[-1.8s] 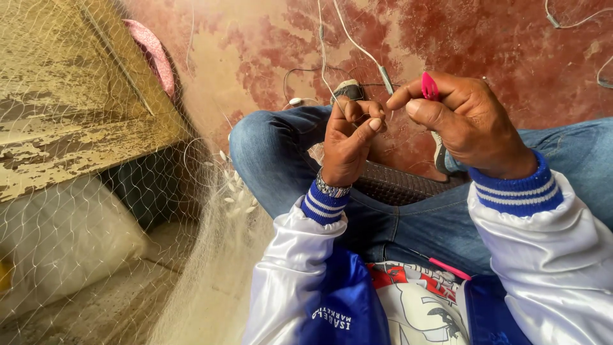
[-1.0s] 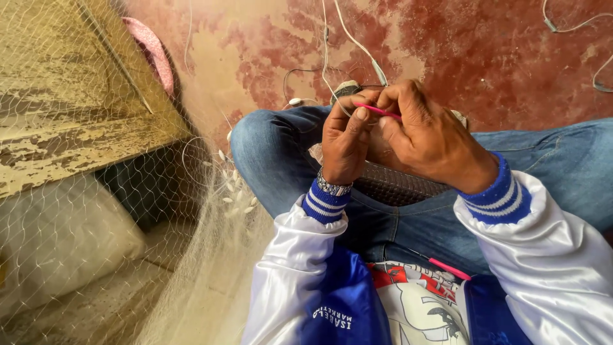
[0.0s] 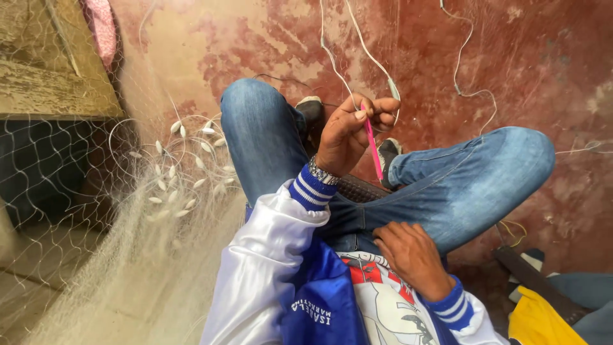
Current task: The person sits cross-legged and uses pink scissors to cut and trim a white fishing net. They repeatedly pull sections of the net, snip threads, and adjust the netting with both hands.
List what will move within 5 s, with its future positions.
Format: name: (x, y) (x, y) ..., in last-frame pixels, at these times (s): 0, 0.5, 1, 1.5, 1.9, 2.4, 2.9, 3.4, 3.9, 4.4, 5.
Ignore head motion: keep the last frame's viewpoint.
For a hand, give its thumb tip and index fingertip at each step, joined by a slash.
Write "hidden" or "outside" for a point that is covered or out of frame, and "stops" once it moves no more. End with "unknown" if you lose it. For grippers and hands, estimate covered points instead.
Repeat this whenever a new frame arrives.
pink netting needle: (372, 143) (373, 155) (371, 163) (369, 161) (368, 157) (363, 155) (363, 154) (365, 153) (369, 144) (373, 141) (363, 142)
pink-handled scissors: (413, 227) (395, 233) (412, 174) (407, 172) (403, 174) (405, 168) (401, 161) (402, 160) (396, 154) (397, 157) (394, 152)
white fishing net with weighted cord: (383, 113) (381, 122) (387, 135) (385, 135) (383, 131) (379, 129) (379, 133) (380, 133) (376, 126) (378, 125) (380, 128)
left hand: (365, 114)/(367, 114) (370, 131)/(372, 130) (372, 145)/(378, 142) (372, 142)/(378, 140) (367, 137)/(373, 134) (357, 132)/(366, 131) (356, 130)/(363, 127) (358, 127)/(366, 124) (354, 119)/(361, 115) (356, 123)/(365, 120) (353, 116)/(360, 115)
right hand: (377, 241)/(378, 236) (397, 226)/(392, 219) (406, 156)/(408, 151) (401, 147)/(406, 141) (406, 145)/(407, 139) (402, 141)/(412, 130) (399, 134)/(412, 126) (400, 132)/(407, 128) (401, 132)/(410, 129) (401, 128)/(399, 120) (398, 129)/(399, 125)

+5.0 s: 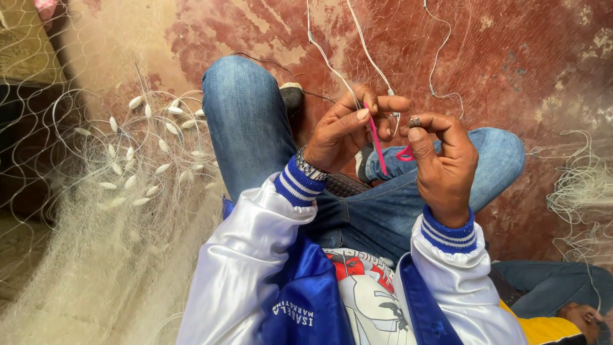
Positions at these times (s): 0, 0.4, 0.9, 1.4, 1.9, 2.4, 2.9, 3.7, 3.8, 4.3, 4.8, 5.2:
pink netting needle: (375, 140) (378, 138) (378, 131) (372, 137) (370, 139) (367, 140) (369, 140) (374, 119) (378, 133) (365, 196) (397, 202) (409, 239)
pink-handled scissors: (410, 153) (404, 153) (402, 151) (399, 151) (398, 152) (396, 152) (398, 151) hidden hidden hidden (425, 271) (432, 264)
white fishing net with weighted cord: (394, 127) (393, 123) (391, 121) (390, 117) (390, 117) (388, 117) (388, 117) (379, 89) (391, 100) (382, 175) (422, 170) (426, 212)
left hand: (368, 111)/(374, 110) (367, 110)/(372, 106) (366, 110)/(373, 105) (365, 110)/(370, 107) (365, 110)/(370, 107) (364, 111)/(370, 107) (366, 111)/(371, 107) (347, 90)/(359, 85) (350, 103)/(365, 97) (343, 174)/(354, 168) (384, 183)/(401, 175) (402, 204)/(418, 207)
right hand: (412, 128)/(413, 125) (410, 129)/(412, 125) (407, 128)/(410, 124) (400, 126)/(403, 118) (401, 126)/(410, 116) (402, 130)/(410, 119) (396, 123)/(404, 116) (368, 244)/(364, 240) (371, 250)/(368, 247) (379, 247)/(374, 239) (414, 234)/(406, 227) (457, 215)/(429, 206)

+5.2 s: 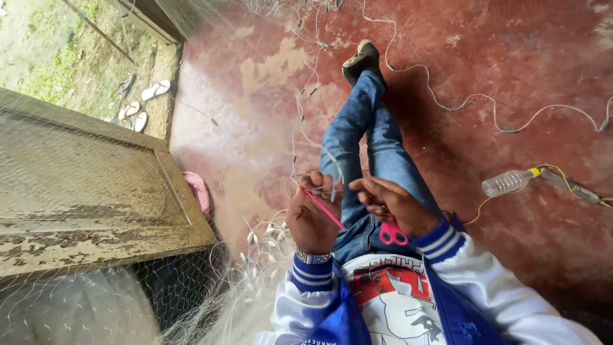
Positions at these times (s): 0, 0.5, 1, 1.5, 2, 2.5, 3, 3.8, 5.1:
pink netting needle: (324, 208) (333, 203) (360, 199) (344, 160) (336, 201) (334, 197) (332, 196) (331, 193) (329, 150)
pink-handled scissors: (389, 226) (356, 210) (382, 210) (424, 190) (447, 150) (453, 147) (452, 150) (455, 152) (367, 165)
white fishing net with weighted cord: (321, 187) (343, 185) (374, 167) (389, 144) (386, 138) (382, 139) (383, 140) (385, 139) (353, 139)
left hand: (300, 190)/(306, 185) (312, 184)/(315, 179) (342, 164)/(342, 162) (315, 133)/(317, 128) (314, 174)/(320, 170) (314, 173)/(320, 170) (313, 174)/(320, 170) (319, 175)/(315, 171) (338, 136)/(341, 136)
right hand: (368, 181)/(355, 187) (359, 172)/(352, 170) (400, 170)/(392, 169) (457, 143)/(443, 143) (465, 98)/(456, 96) (470, 96)/(462, 94) (469, 98)/(460, 96) (472, 100)/(461, 98) (373, 136)/(365, 134)

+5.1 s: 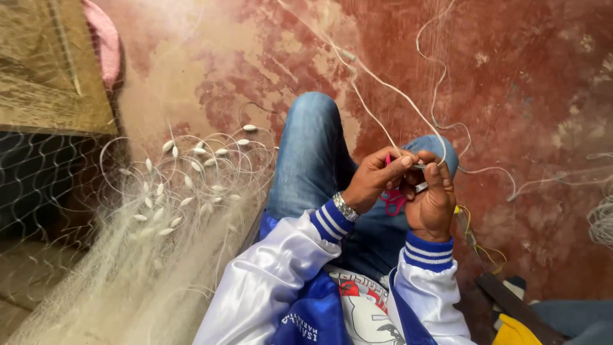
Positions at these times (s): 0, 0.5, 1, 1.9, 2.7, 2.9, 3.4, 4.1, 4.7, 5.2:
pink netting needle: (389, 167) (333, 163) (318, 179) (327, 187) (335, 197) (354, 206) (357, 190) (213, 295) (255, 209) (280, 195)
pink-handled scissors: (404, 195) (485, 249) (510, 244) (572, 236) (525, 225) (396, 246) (392, 256) (537, 305) (509, 279) (512, 277)
white fishing net with weighted cord: (418, 166) (436, 183) (436, 188) (467, 196) (458, 137) (391, 206) (387, 212) (476, 299) (450, 233) (442, 229)
left hand: (415, 160)/(416, 162) (323, 129)/(328, 128) (314, 158)/(317, 152) (326, 171)/(331, 164) (350, 190)/(346, 181) (372, 202)/(368, 190) (363, 172)/(361, 157) (181, 297)/(171, 305) (241, 198)/(240, 178) (273, 165)/(284, 164)
right hand: (435, 170)/(423, 159) (572, 240)/(555, 230) (573, 231)/(587, 221) outside (586, 203)/(582, 186) (417, 210)/(399, 191) (416, 229)/(406, 216) outside (587, 269)/(579, 258) (583, 260)/(573, 248)

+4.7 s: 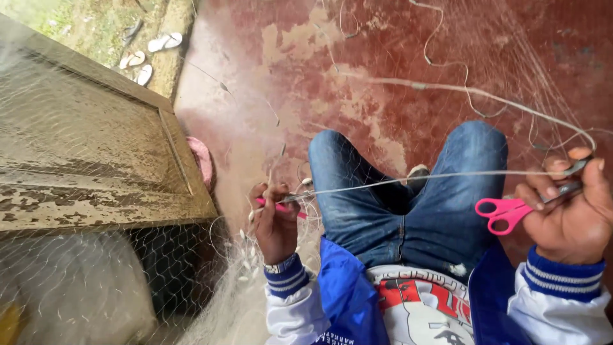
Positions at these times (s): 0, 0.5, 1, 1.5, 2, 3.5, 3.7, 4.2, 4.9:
pink netting needle: (281, 207) (309, 204) (305, 199) (329, 135) (375, 129) (360, 99) (357, 89) (370, 105) (337, 70)
pink-handled scissors: (527, 206) (528, 202) (477, 159) (496, 71) (534, 47) (392, 88) (387, 92) (392, 65) (411, 42)
white fishing net with weighted cord: (426, 176) (438, 182) (397, 145) (429, 76) (455, 74) (360, 76) (360, 68) (373, 53) (369, 42)
left hand: (268, 201)/(265, 189) (297, 183)/(304, 179) (302, 185)/(294, 182) (333, 117)/(325, 114) (383, 109)/(379, 103) (369, 92)/(364, 93) (366, 83)/(361, 82) (371, 77)/(374, 81) (326, 56)/(328, 55)
right hand: (596, 165)/(580, 158) (585, 158)/(569, 152) (491, 120)/(488, 111) (526, 30)/(529, 20) (561, 5)/(563, 12) (375, 58)/(375, 64) (373, 56)/(370, 61) (385, 35)/(379, 40) (413, 23)/(413, 15)

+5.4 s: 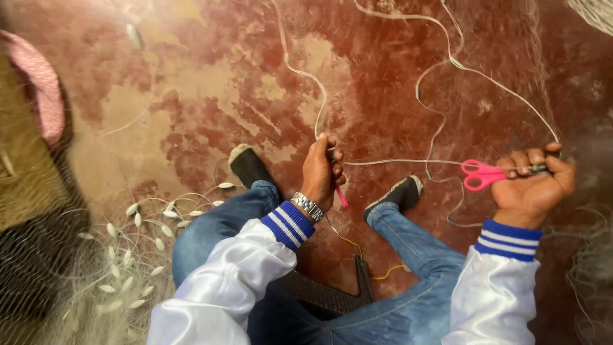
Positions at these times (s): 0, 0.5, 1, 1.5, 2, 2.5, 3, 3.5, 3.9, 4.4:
pink netting needle: (338, 189) (347, 200) (347, 207) (349, 207) (349, 207) (350, 208) (351, 209) (351, 197) (358, 204) (347, 191)
pink-handled scissors: (503, 172) (519, 181) (524, 182) (529, 184) (528, 183) (526, 181) (525, 182) (410, 200) (388, 201) (484, 171)
white fishing net with weighted cord: (417, 161) (442, 176) (437, 159) (450, 162) (446, 154) (445, 178) (447, 178) (378, 168) (384, 181) (429, 160)
left hand: (326, 135)/(333, 144) (342, 163)/(346, 163) (353, 163)/(355, 165) (352, 170)/(356, 165) (355, 168)/(357, 167) (354, 168)/(358, 166) (357, 173)/(357, 165) (364, 163)/(359, 159) (376, 167)/(374, 162) (356, 158)/(356, 156)
right hand: (548, 160)/(555, 150) (566, 168)/(567, 160) (575, 170)/(575, 162) (579, 168)/(577, 164) (580, 165)/(574, 162) (581, 161)/(570, 161) (579, 161)/(568, 162) (424, 158)/(413, 156) (402, 157)/(384, 158) (528, 147)/(524, 152)

